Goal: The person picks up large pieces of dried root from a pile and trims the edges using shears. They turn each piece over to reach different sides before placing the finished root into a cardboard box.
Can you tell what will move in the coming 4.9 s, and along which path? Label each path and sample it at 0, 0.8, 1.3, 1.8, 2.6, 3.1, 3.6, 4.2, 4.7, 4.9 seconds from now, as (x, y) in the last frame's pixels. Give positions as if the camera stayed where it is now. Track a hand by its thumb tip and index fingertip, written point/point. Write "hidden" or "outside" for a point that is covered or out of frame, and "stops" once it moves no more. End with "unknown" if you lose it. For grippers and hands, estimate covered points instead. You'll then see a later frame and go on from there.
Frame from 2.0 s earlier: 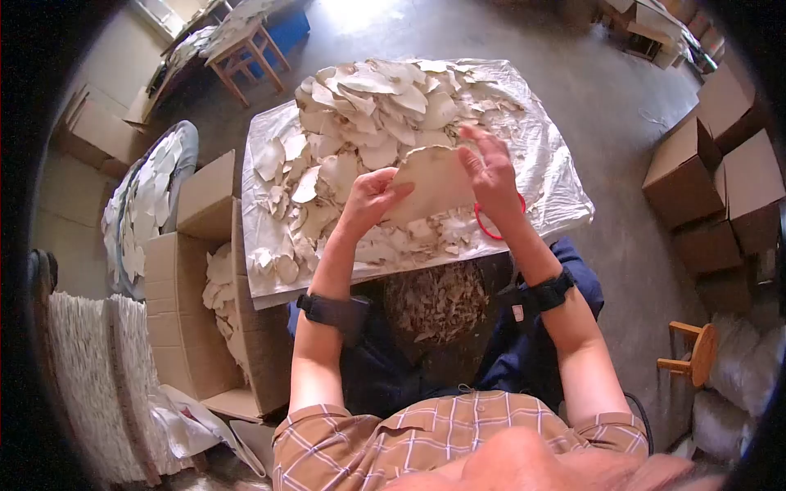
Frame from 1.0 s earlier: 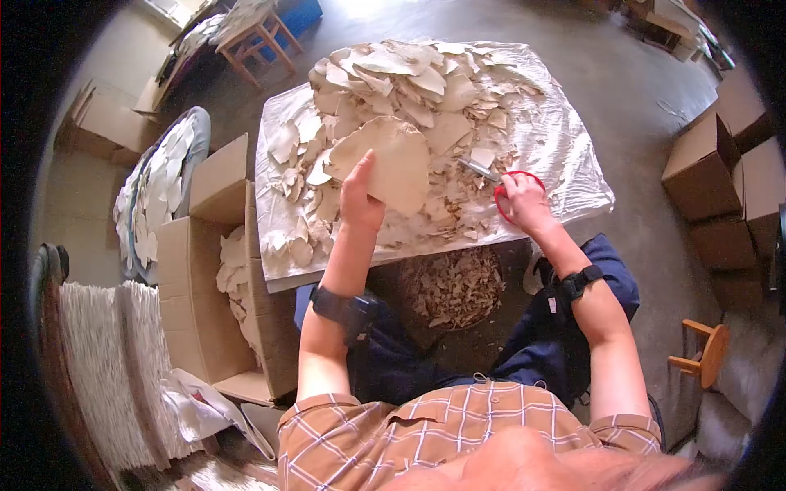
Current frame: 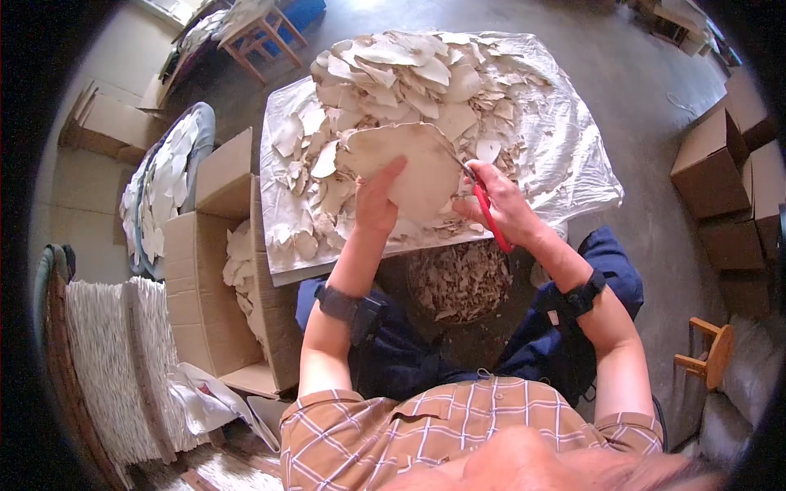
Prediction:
large dried root slice: (405, 167) (408, 178) (396, 186) (413, 199) (404, 218) (411, 225) (416, 197) (412, 153) (429, 160) (418, 153)
red-handled shears: (479, 193) (478, 196) (470, 201) (468, 194) (461, 211) (467, 207) (485, 183) (522, 175) stops
left hand: (400, 162)/(394, 146) (406, 173)/(405, 156) (391, 179)/(393, 166) (415, 189)/(420, 179) (412, 214)/(420, 190) (420, 223)/(428, 204) (413, 183)/(416, 169) (393, 149)/(397, 136) (412, 152)/(414, 135) (406, 149)/(412, 134)
right hand: (457, 208)/(470, 168) (461, 204)/(475, 173) (457, 217)/(469, 189) (457, 208)/(471, 181) (459, 228)/(457, 202) (460, 226)/(464, 197) (478, 191)/(492, 176) (466, 150)/(457, 151) (483, 143)/(473, 147) (468, 156)/(457, 160)

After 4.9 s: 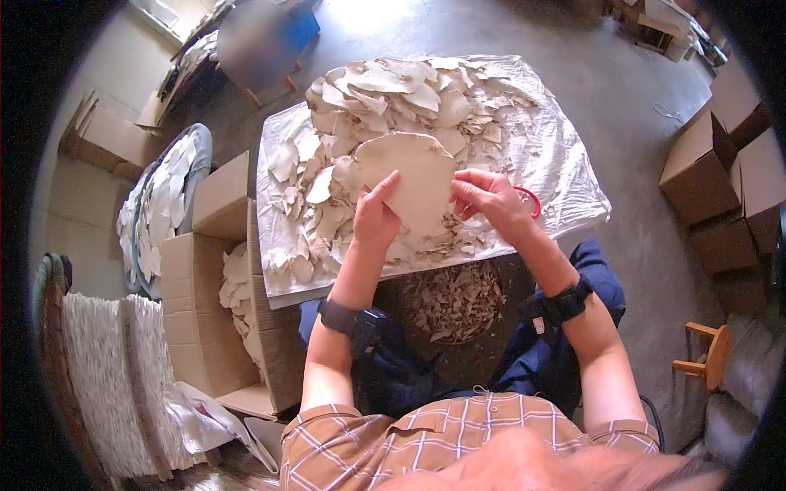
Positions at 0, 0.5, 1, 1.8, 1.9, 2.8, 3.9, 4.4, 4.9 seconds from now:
large dried root slice: (409, 179) (420, 170) (427, 212) (421, 189) (406, 198) hidden hidden hidden hidden
round dried root slice: (350, 177) (350, 177) (350, 177) (350, 177) (350, 177) (352, 172) (451, 184) (437, 157) (433, 179)
left hand: (397, 176)/(403, 161) (419, 180)/(426, 165) (437, 218)/(437, 195) (404, 191)/(399, 168) (389, 197)/(381, 173) (371, 190)/(354, 174) (419, 196)/(426, 183) (423, 171)/(425, 159) (433, 194)/(436, 179)
right hand: (456, 181)/(446, 185) (473, 163)/(467, 175) (485, 158)/(462, 184) (475, 169)/(463, 176) (474, 169)/(463, 174) (499, 184)/(490, 190) (473, 182)/(464, 181) (475, 185)/(465, 181) (477, 191)/(472, 193)

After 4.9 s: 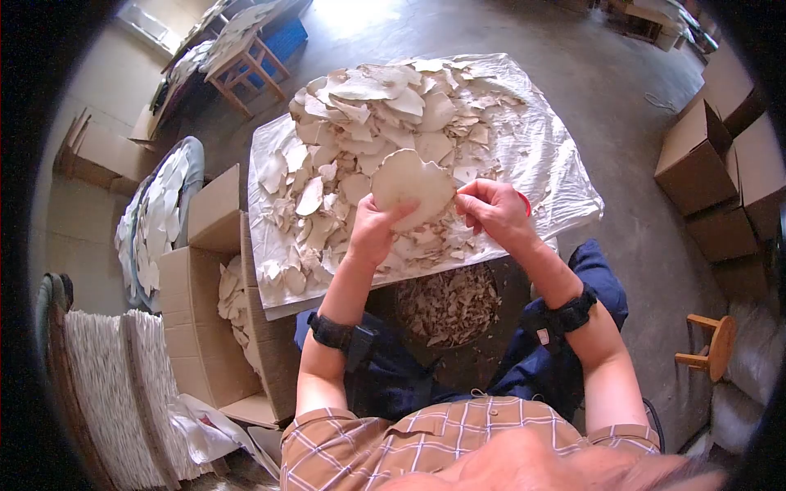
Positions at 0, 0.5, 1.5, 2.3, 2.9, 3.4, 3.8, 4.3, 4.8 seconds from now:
round dried root slice: (413, 189) (410, 189) (409, 183) (445, 226) (438, 249) (414, 206) (420, 214) (420, 208) (430, 223)
left hand: (414, 204)/(417, 189) (417, 198)/(411, 188) (417, 196)/(416, 187) (444, 236)/(444, 223) (440, 224)/(442, 217) (415, 203)/(414, 182) (427, 217)/(426, 201) (411, 206)/(411, 192) (423, 217)/(424, 203)
right hand: (459, 199)/(455, 200) (458, 197)/(468, 200) (445, 196)/(443, 206) (462, 199)/(452, 188) (455, 215)/(463, 216) (459, 187)/(462, 187) (463, 176)/(467, 178) (451, 188)/(446, 194) (460, 191)/(460, 189)

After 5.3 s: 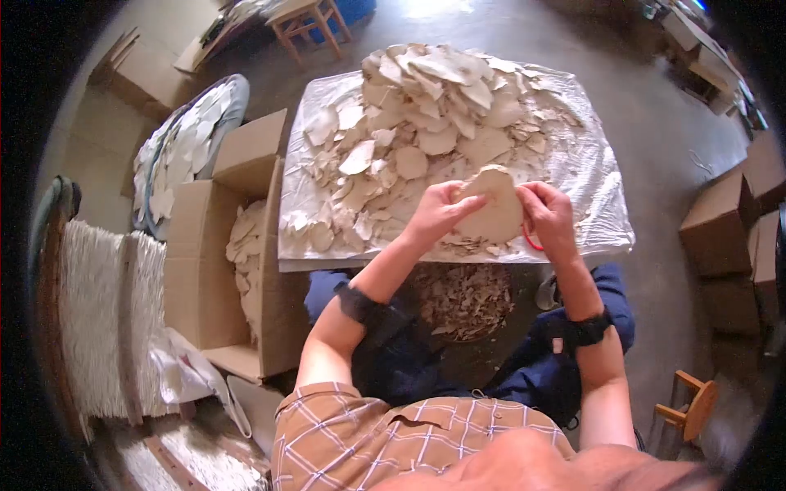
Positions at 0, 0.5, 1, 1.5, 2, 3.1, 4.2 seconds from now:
round dried root slice: (490, 204) (433, 154) (465, 180) (481, 170) (501, 182) (490, 183) (484, 179)
left hand: (486, 199)/(484, 194) (419, 171)/(418, 165) (450, 204)/(452, 189) (444, 183)/(457, 190) (459, 191)/(465, 214) (452, 180)/(458, 188) (456, 195)/(454, 201)
right hand: (521, 189)/(513, 194) (535, 181)/(548, 148) (507, 194)/(497, 189) (506, 182)/(500, 185) (508, 190)/(505, 192) (497, 196)/(495, 204) (488, 194)/(489, 189)

